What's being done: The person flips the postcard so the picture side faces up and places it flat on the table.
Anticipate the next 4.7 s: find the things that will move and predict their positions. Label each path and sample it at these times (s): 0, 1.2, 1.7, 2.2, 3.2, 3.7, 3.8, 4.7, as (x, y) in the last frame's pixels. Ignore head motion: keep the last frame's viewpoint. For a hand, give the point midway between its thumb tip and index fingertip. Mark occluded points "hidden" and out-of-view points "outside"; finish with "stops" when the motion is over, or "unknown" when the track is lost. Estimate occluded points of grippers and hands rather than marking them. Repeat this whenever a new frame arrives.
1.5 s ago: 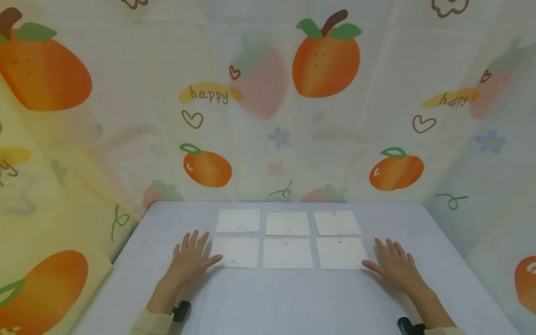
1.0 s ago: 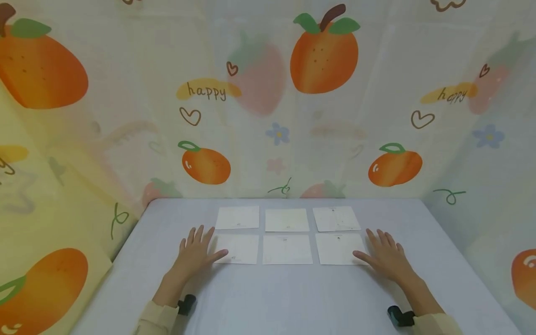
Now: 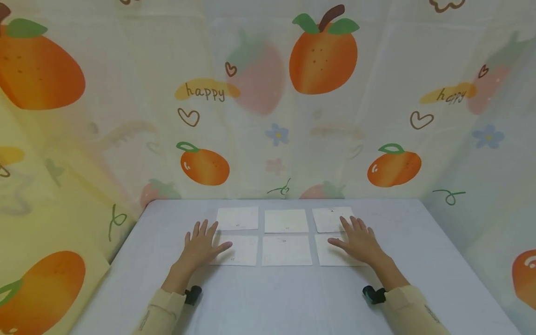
left hand: (219, 232) (222, 223) (224, 219) (223, 215) (221, 205) (219, 208) (219, 209) (213, 214)
right hand: (330, 229) (300, 216) (286, 211) (270, 207) (252, 201) (249, 207) (248, 208) (253, 213)

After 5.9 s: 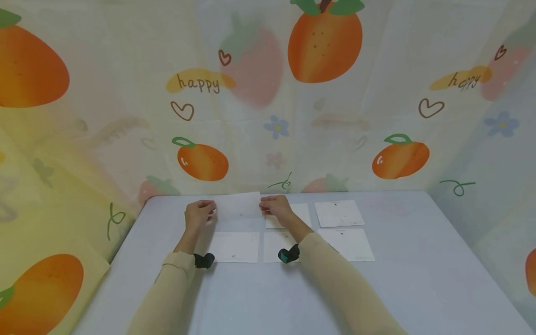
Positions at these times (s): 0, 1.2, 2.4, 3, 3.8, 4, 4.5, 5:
peach postcard with red lettering and white back: (238, 206) (236, 207) (237, 213) (238, 216) (233, 218) stops
left hand: (210, 202) (204, 204) (210, 215) (210, 219) (228, 209) (239, 208) (256, 211) (264, 215)
right hand: (255, 202) (254, 202) (254, 216) (255, 218) (285, 206) (291, 204) (300, 208) (302, 211)

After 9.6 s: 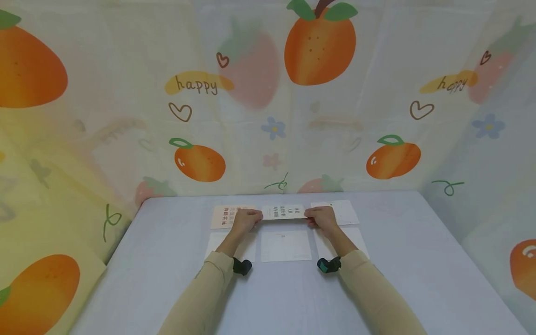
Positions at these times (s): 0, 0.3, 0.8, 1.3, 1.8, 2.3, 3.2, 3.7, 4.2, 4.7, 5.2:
navy blue postcard with white back: (343, 212) (343, 212) (343, 212) (343, 212) (343, 212) (343, 212) (333, 209) (332, 206) stops
left hand: (258, 214) (259, 219) (260, 216) (278, 210) (299, 212) (311, 216) (313, 215) (308, 211) (305, 209) (306, 207) (305, 203)
right hand: (300, 212) (300, 216) (306, 213) (325, 204) (343, 204) (345, 208) (347, 209) (349, 209) (348, 202) (348, 195) (350, 194)

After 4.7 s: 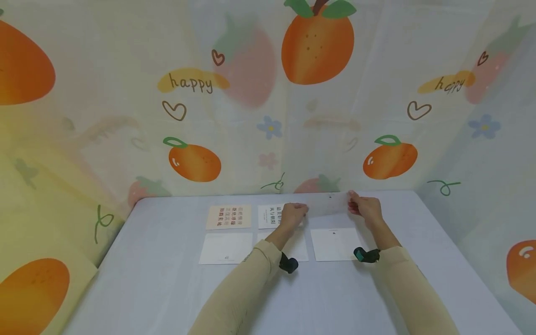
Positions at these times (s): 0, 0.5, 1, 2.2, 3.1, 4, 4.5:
left hand: (303, 207) (302, 204) (301, 203) (299, 214) (304, 222) (292, 215) (272, 223)
right hand: (345, 195) (347, 194) (348, 198) (344, 208) (345, 215) (328, 214) (308, 222)

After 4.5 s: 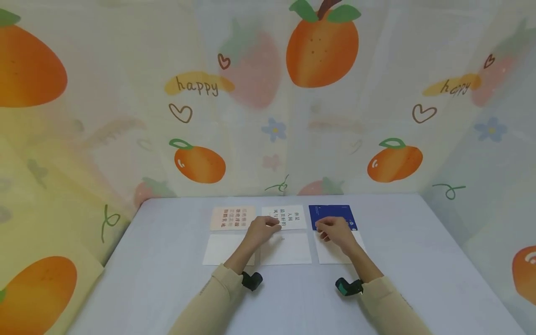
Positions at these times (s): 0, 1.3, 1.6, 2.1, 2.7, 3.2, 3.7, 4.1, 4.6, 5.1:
left hand: (276, 225) (217, 237) (206, 243) (204, 248) (203, 248) (200, 251) (199, 251) (199, 252) (197, 247) (199, 242)
right hand: (311, 224) (255, 241) (249, 245) (246, 247) (246, 247) (246, 249) (249, 252) (250, 250) (251, 245) (252, 238)

